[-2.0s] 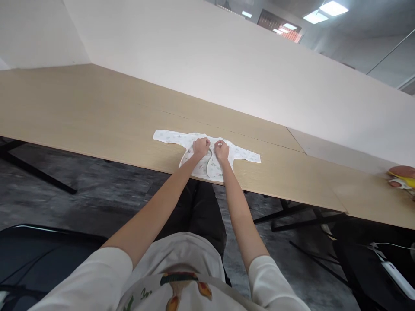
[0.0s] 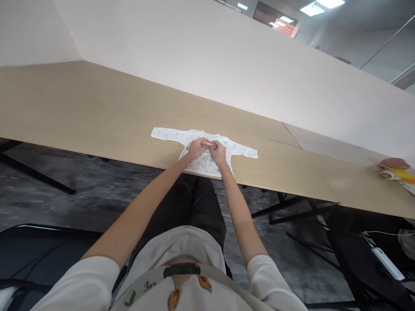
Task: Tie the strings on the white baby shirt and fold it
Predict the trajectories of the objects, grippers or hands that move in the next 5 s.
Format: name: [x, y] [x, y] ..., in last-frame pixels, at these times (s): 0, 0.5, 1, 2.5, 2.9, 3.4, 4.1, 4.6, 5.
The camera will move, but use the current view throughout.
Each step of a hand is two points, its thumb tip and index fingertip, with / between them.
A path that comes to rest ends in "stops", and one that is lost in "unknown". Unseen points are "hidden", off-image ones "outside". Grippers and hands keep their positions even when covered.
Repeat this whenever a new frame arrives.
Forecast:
left hand: [209, 146]/[210, 143] [206, 147]/[209, 143] [206, 147]/[209, 145] [209, 155]/[209, 155] [205, 156]/[208, 156] [206, 155]/[208, 154] [207, 153]/[209, 152] [208, 155]/[212, 153] [192, 143]/[193, 136]
right hand: [211, 147]/[209, 143] [211, 149]/[209, 146] [211, 149]/[209, 147] [213, 155]/[212, 150] [210, 154]/[211, 151] [211, 155]/[209, 150] [210, 156]/[209, 150] [211, 158]/[208, 157] [230, 145]/[230, 140]

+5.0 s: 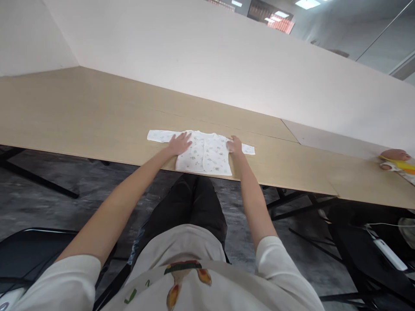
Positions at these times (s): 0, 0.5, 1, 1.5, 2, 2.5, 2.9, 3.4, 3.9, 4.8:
white patterned baby shirt: [204, 153] [204, 145] [205, 143] [205, 148] [204, 148] [202, 146] [203, 149] stops
left hand: [190, 143]/[191, 136] [175, 118]/[167, 117] [161, 132]/[160, 133] [148, 138]/[148, 136] [154, 139]/[152, 135] [153, 139]/[152, 136] [152, 139]/[152, 137] [165, 128]/[162, 122] [207, 146]/[209, 143] [182, 155]/[183, 157]
right hand: [228, 144]/[228, 139] [247, 133]/[249, 132] [254, 145]/[255, 147] [261, 160]/[260, 157] [249, 144]/[248, 144] [209, 145]/[205, 141] [182, 194]/[178, 191] [170, 228]/[165, 229] [173, 225]/[168, 228] [229, 165]/[224, 164]

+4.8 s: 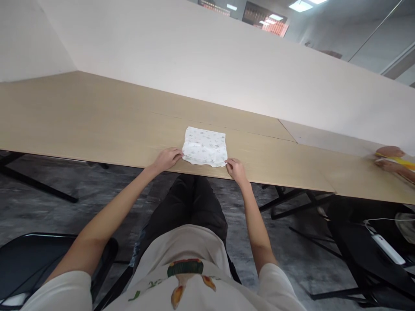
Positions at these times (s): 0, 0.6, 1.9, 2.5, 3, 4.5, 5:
white patterned baby shirt: [205, 148] [205, 149] [204, 147] [205, 148] [205, 148] [205, 149] [208, 138]
left hand: [182, 155]/[183, 157] [180, 155]/[181, 156] [188, 136]/[186, 138] [178, 135]/[182, 141] [170, 131]/[176, 141] [187, 143]/[185, 140] [188, 121]/[184, 122]
right hand: [228, 164]/[223, 164] [225, 168]/[221, 169] [224, 143]/[226, 141] [233, 145]/[231, 145] [235, 145]/[232, 145] [225, 148]/[225, 146] [234, 135]/[236, 137]

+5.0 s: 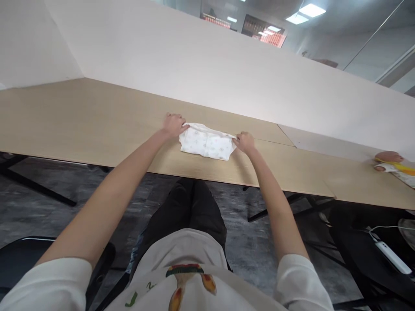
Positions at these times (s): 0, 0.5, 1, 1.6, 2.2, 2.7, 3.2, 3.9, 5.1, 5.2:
white patterned baby shirt: [207, 143] [205, 133] [205, 158] stops
left hand: [188, 126]/[184, 127] [181, 102]/[172, 102] [175, 144]/[168, 141] [169, 132]/[168, 130] [198, 158]/[194, 146] [204, 147]/[205, 147] [204, 147]/[207, 146] [206, 145]/[207, 147] [207, 152]/[207, 153] [207, 152]/[207, 154]
right hand: [233, 140]/[235, 142] [247, 118]/[251, 122] [238, 154]/[239, 151] [252, 149]/[250, 144] [209, 163]/[209, 157] [205, 144]/[207, 145] [210, 146]/[208, 147] [211, 145]/[209, 146] [211, 153]/[208, 150] [211, 153]/[208, 151]

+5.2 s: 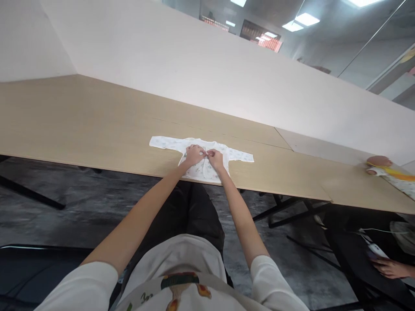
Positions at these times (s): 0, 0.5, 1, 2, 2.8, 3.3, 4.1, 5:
left hand: [205, 154]/[206, 155] [206, 153]/[208, 154] [207, 155]/[207, 154] [204, 161]/[205, 163] [206, 162]/[207, 162] [206, 160]/[207, 160] [201, 157]/[204, 151] [205, 146]/[206, 146]
right hand: [210, 155]/[207, 152] [211, 152]/[210, 149] [211, 154]/[210, 149] [209, 163]/[206, 160] unknown

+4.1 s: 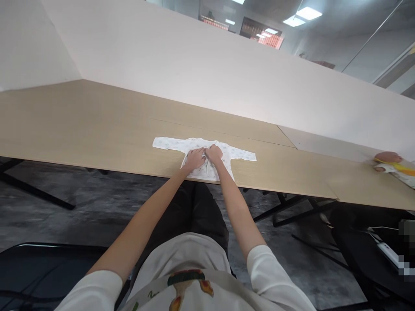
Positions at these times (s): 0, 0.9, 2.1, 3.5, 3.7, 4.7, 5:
left hand: [204, 157]/[206, 152] [207, 146]/[208, 146] [208, 145]/[210, 145] [204, 146]/[206, 147] [204, 147]/[204, 148] [210, 154]/[209, 154] [208, 153]/[209, 153]

